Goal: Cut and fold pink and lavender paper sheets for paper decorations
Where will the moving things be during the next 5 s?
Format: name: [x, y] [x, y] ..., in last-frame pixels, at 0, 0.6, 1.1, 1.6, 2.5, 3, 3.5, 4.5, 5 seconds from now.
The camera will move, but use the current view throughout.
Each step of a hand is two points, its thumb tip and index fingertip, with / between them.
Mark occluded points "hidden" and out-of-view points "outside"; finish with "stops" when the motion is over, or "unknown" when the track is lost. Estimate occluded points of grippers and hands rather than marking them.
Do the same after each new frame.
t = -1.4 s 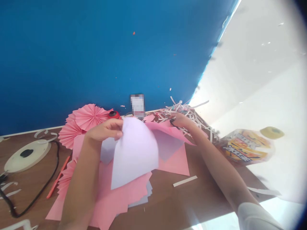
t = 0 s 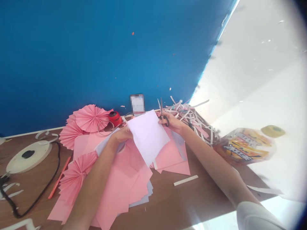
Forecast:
black-handled scissors: [162, 116] [158, 119] [163, 115] [163, 116] [169, 111] [170, 110] [171, 110] [168, 119] [168, 118]
lavender paper sheet: [148, 136] [149, 143] [148, 130] [146, 135] [150, 123] [154, 124] [154, 121] [142, 116] [143, 116]
left hand: [138, 134]/[143, 125] [146, 132]/[149, 134] [142, 129]/[143, 125] [141, 132]/[142, 129] [144, 122]/[145, 119] [149, 127]/[149, 124] [148, 127]/[148, 125] [141, 123]/[139, 120] [140, 123]/[139, 121]
right hand: [160, 123]/[159, 117] [158, 128]/[157, 121] [162, 121]/[161, 117] [161, 123]/[161, 118] [163, 116]/[167, 112] [165, 114]/[168, 110] [166, 112]/[169, 110] [168, 124]/[168, 121] [167, 124]/[166, 121]

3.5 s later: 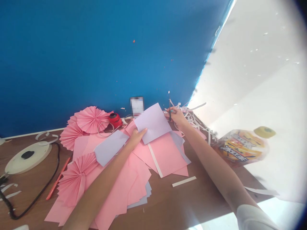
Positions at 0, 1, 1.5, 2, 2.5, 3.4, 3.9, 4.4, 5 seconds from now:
black-handled scissors: [170, 112] [167, 121] stops
lavender paper sheet: [153, 123] [142, 117] stops
left hand: [148, 129]/[147, 126] [140, 125]/[139, 122] [140, 125]/[139, 123] [140, 125]/[139, 123] [140, 125]/[139, 123] [140, 125]/[139, 123] [139, 125]/[138, 123] [140, 125]/[138, 123] [142, 126]/[140, 123]
right hand: [164, 114]/[168, 112] [167, 126]/[167, 123] [166, 126]/[165, 123] stops

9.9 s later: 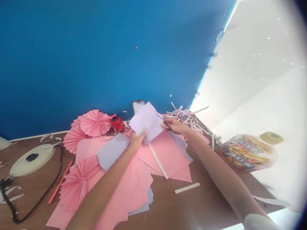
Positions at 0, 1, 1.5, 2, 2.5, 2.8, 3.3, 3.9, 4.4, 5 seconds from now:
lavender paper sheet: [147, 123] [152, 128] stops

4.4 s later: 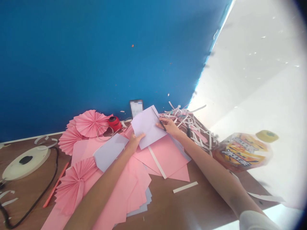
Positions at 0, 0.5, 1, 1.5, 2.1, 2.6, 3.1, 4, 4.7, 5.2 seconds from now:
black-handled scissors: [160, 121] [160, 121] [161, 121] [164, 122] [167, 132] [165, 140] [165, 138] [164, 137] [166, 136] [171, 131]
lavender paper sheet: [149, 127] [149, 128] [150, 129] [142, 123] [136, 120] [132, 137] [131, 167] stops
narrow lavender paper strip: hidden hidden [158, 112] [159, 111] [155, 126] [155, 140] [155, 140] [155, 140] [158, 132] [150, 125]
left hand: [145, 133]/[143, 129] [146, 134]/[145, 130] [146, 134]/[144, 128] [143, 130]/[141, 128] [133, 124]/[129, 120] [122, 135]/[124, 130] [126, 153]/[134, 150] [154, 160]/[149, 161] [156, 137]/[154, 141] [147, 131]/[146, 134]
right hand: [156, 126]/[155, 123] [157, 126]/[156, 124] [157, 124]/[157, 124] [160, 123]/[160, 123] [165, 136]/[159, 133] [171, 146]/[163, 144] [171, 144]/[163, 140] [168, 142]/[161, 137] [169, 141]/[163, 136] [174, 134]/[171, 124]

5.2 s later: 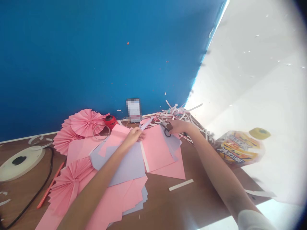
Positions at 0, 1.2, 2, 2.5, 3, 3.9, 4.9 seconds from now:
black-handled scissors: [168, 130] hidden [184, 131] stops
pink and lavender sheets with white tape edge: [158, 148] [168, 136] [165, 132] [166, 142] [164, 129] [173, 139] [171, 138]
narrow lavender paper strip: [146, 124] [140, 127] [140, 128] hidden hidden [142, 120] [142, 122]
left hand: [143, 130]/[143, 133] [144, 136]/[144, 139] [149, 139]/[152, 136] [147, 134]/[143, 123] [147, 135]/[143, 121] [152, 131]/[152, 125] [154, 128]/[152, 132]
right hand: [171, 133]/[167, 123] [173, 120]/[172, 120] [172, 117]/[172, 118] [167, 120]/[168, 122] [172, 112]/[170, 112] [174, 120]/[178, 119] [170, 118]/[173, 120]

